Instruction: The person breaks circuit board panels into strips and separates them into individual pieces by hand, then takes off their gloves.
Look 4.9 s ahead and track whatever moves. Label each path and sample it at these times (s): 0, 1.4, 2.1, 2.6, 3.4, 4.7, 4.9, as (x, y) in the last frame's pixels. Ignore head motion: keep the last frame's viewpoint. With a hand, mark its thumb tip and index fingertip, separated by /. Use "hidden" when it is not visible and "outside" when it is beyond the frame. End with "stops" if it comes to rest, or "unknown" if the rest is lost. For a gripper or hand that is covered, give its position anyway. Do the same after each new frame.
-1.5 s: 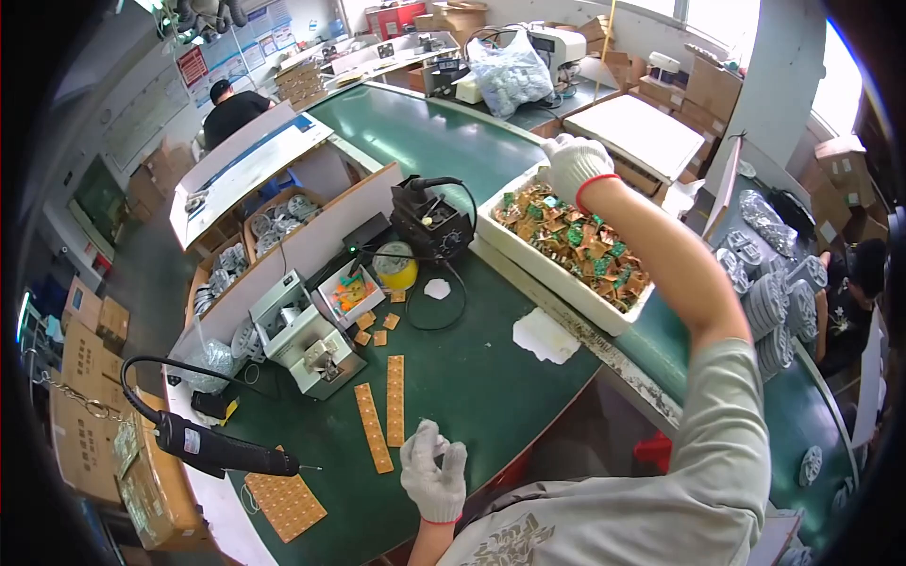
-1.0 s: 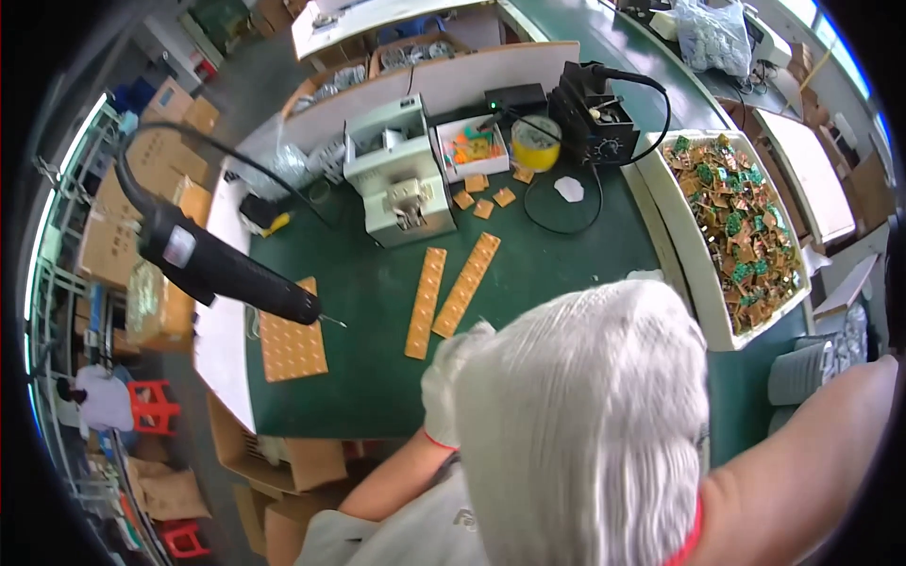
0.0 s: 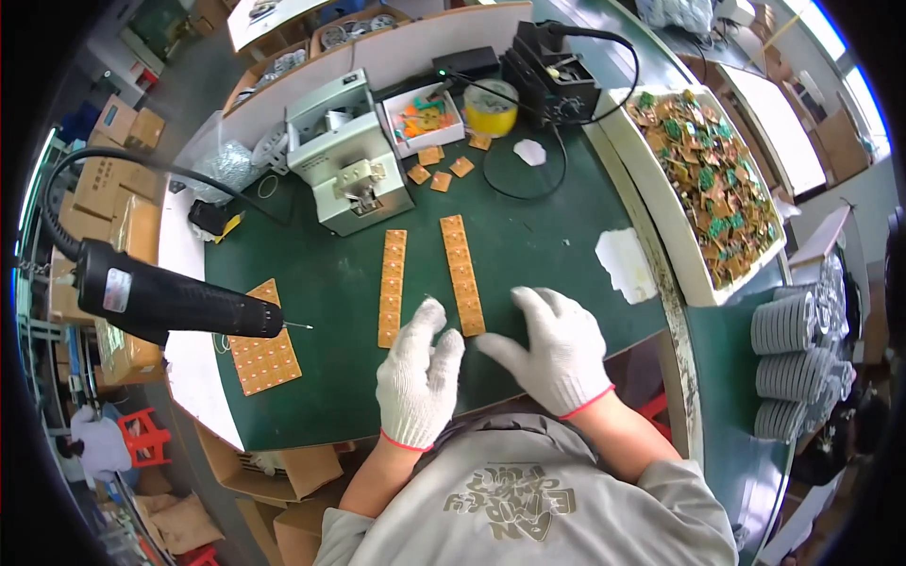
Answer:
orange circuit board strip: (462, 276) (467, 371) (453, 367) (474, 374) (454, 359) (486, 360) (487, 362)
left hand: (461, 348)/(438, 315) (511, 385)/(503, 329) (489, 359)/(483, 313) (511, 380)/(501, 341) (481, 350)/(478, 304) (518, 368)/(504, 317) (497, 378)/(490, 319)
right hand: (499, 338)/(522, 297) (540, 325)/(526, 352) (721, 193)/(695, 181) (529, 324)/(517, 358) (614, 247)/(581, 269) (519, 327)/(508, 352) (524, 324)/(515, 353)

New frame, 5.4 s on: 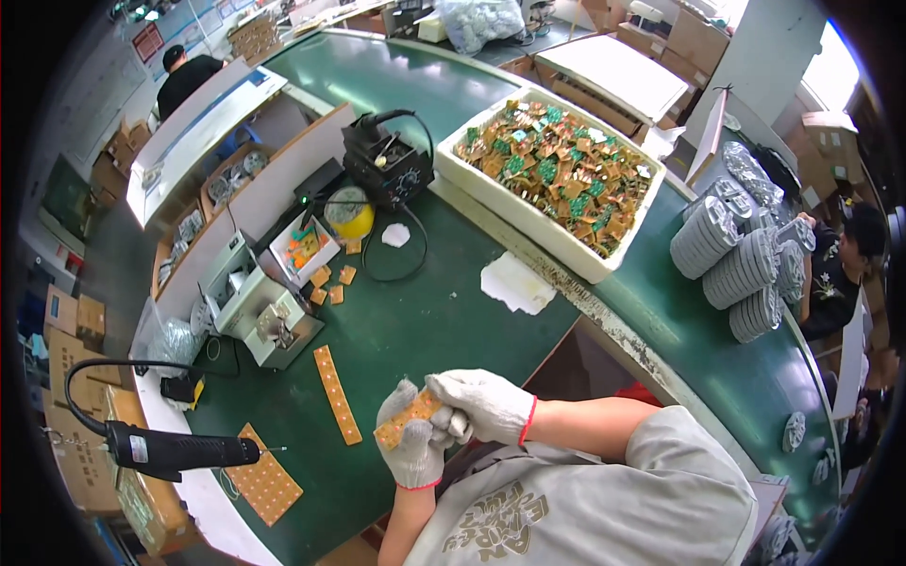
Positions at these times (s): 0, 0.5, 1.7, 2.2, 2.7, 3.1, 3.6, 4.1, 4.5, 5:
orange circuit board strip: (408, 417) (389, 426) (425, 421) (416, 414) (403, 417) (433, 408) (436, 415) (446, 397) hidden hidden
left hand: (415, 434)/(406, 389) (386, 429)/(386, 392) (449, 437)/(423, 391) (420, 432)/(410, 387) (424, 419)/(402, 381) (450, 429)/(421, 389) (459, 436)/(437, 394) (481, 408)/(409, 366) (444, 426)/(397, 396) (407, 422)/(387, 401)
right hand: (434, 382)/(436, 405) (505, 211)/(488, 236) (442, 390)/(447, 411) (464, 349)/(460, 374) (467, 291)/(458, 324) (446, 385)/(449, 405) (446, 391)/(444, 411) (441, 353)/(427, 372) (535, 92)/(524, 97) (525, 72)/(533, 68)

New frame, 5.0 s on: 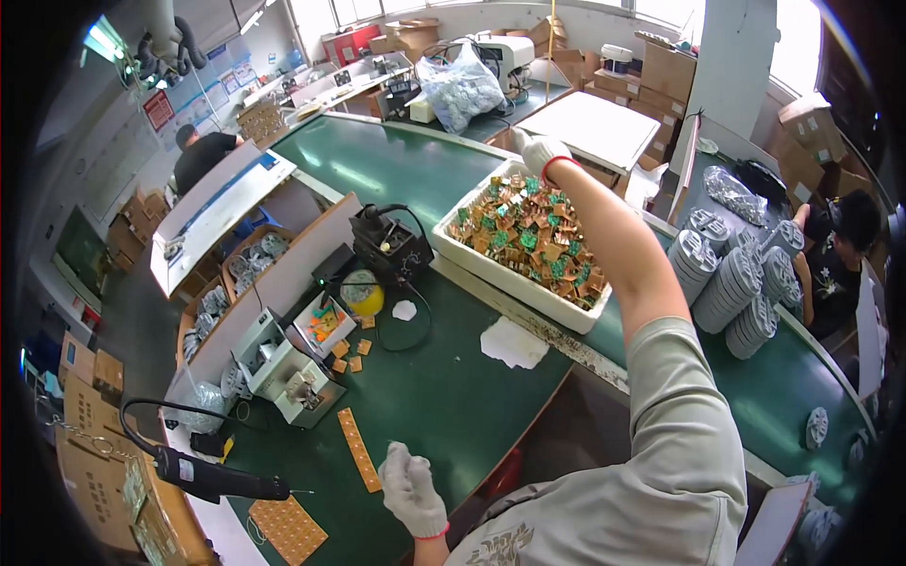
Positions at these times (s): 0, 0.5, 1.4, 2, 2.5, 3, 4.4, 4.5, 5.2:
orange circuit board strip: (358, 450) (366, 444) (402, 442) (420, 484) (423, 479) (405, 467) (427, 466) stops
left hand: (425, 463)/(407, 446) (374, 479)/(351, 467) (444, 472)/(435, 449) (455, 468)/(432, 449) (453, 466)/(432, 439) (432, 457)/(420, 431) (445, 462)/(441, 427) (439, 459)/(433, 429) (443, 454)/(435, 428)
right hand: (511, 147)/(519, 141) (468, 381)/(455, 346) (444, 446)/(439, 425) (449, 425)/(456, 453) (454, 418)/(462, 449) (460, 402)/(463, 434) (460, 417)/(458, 440) (464, 406)/(459, 429) (455, 413)/(454, 430)

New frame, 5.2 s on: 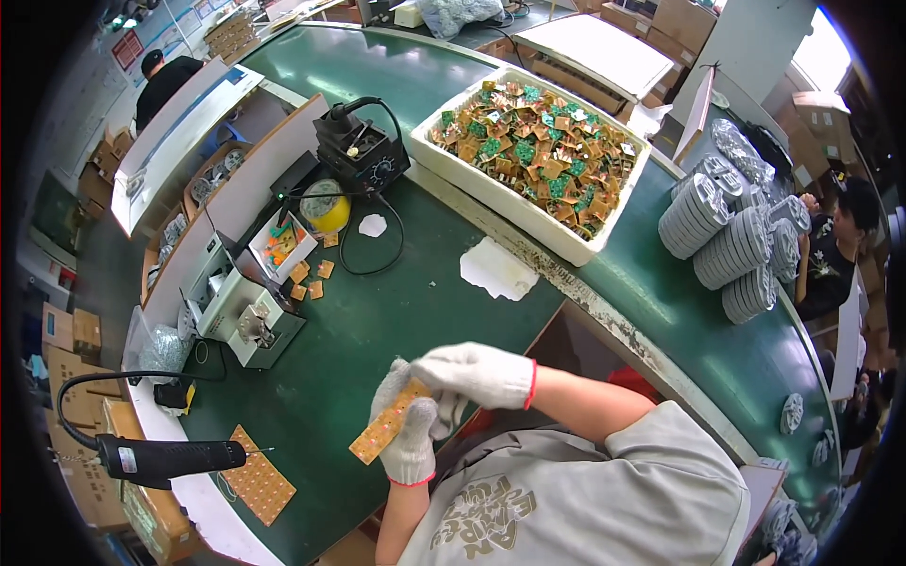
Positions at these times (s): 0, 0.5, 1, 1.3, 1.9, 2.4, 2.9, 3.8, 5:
orange circuit board strip: (389, 422) (393, 414) (384, 416) (400, 409) (396, 409) (380, 423) (381, 413) (408, 407) (413, 399)
left hand: (411, 407)/(401, 374) (396, 423)/(397, 378) (394, 414)/(387, 371) (417, 412)/(403, 370) (391, 423)/(389, 381) (373, 420)/(374, 389) (374, 411)/(369, 386) (421, 426)/(399, 385) (429, 409)/(392, 373)
right hand: (424, 359)/(423, 378) (423, 368)/(418, 384) (498, 245)/(475, 262) (422, 375)/(425, 394) (425, 370)/(428, 392) (438, 315)/(424, 337) (536, 168)/(505, 178) (417, 369)/(423, 396) (413, 371)/(422, 390)

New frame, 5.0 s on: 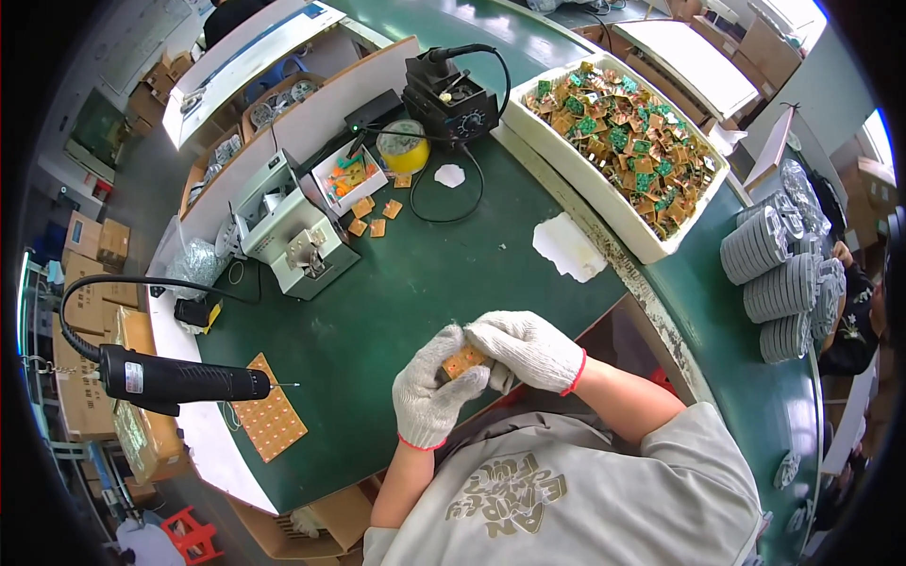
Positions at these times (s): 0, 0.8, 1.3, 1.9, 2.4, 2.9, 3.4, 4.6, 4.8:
orange circuit board strip: (464, 361) (452, 378) hidden hidden hidden hidden hidden hidden hidden
left hand: (478, 374)/(449, 329) (481, 386)/(446, 336) (460, 371)/(396, 329) (351, 421)/(314, 408) (326, 442)/(303, 432) (334, 439)/(314, 428) (344, 431)/(328, 421) (353, 421)/(337, 416) (345, 436)/(317, 431)
right hand: (473, 332)/(475, 353) (478, 322)/(461, 344) (540, 169)/(529, 179) (567, 55)/(587, 38) (638, 210)/(619, 177) (570, 326)/(575, 284) (527, 324)/(542, 289) (524, 329)/(533, 295) (529, 324)/(536, 289)

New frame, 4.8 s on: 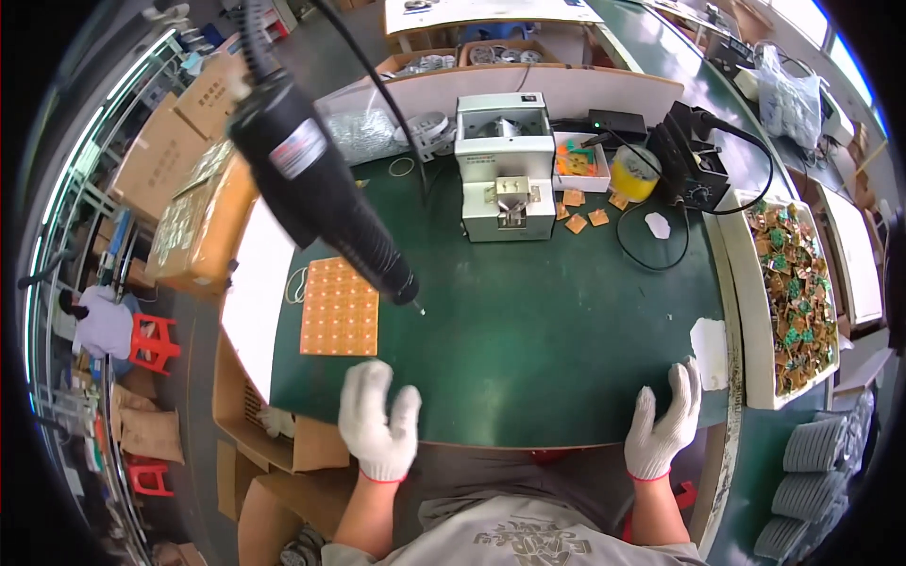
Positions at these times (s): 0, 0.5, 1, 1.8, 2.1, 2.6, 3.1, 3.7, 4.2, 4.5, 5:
large orange circuit board panel: (340, 307) (370, 302) (411, 303) (462, 336) (462, 336) (462, 336) (461, 335) (508, 384) (518, 390) (548, 394) (583, 417)
left hand: (412, 392)/(389, 369) (335, 354)/(325, 346) (352, 312)/(341, 294) (294, 391)/(296, 376) (292, 399)/(291, 379) (295, 399)/(299, 376) (447, 418)/(435, 389) (465, 446)/(450, 416) (453, 465)/(430, 442) (459, 452)/(477, 458) (518, 475)/(544, 484)
right hand: (647, 396)/(675, 370) (579, 412)/(601, 382) (544, 404)/(561, 375) (632, 400)/(654, 364) (642, 403)/(664, 365) (607, 393)/(629, 360) (531, 371)/(537, 340) (595, 443)/(581, 416) (612, 438)/(582, 421) (643, 427)/(615, 412) (638, 434)/(650, 406)

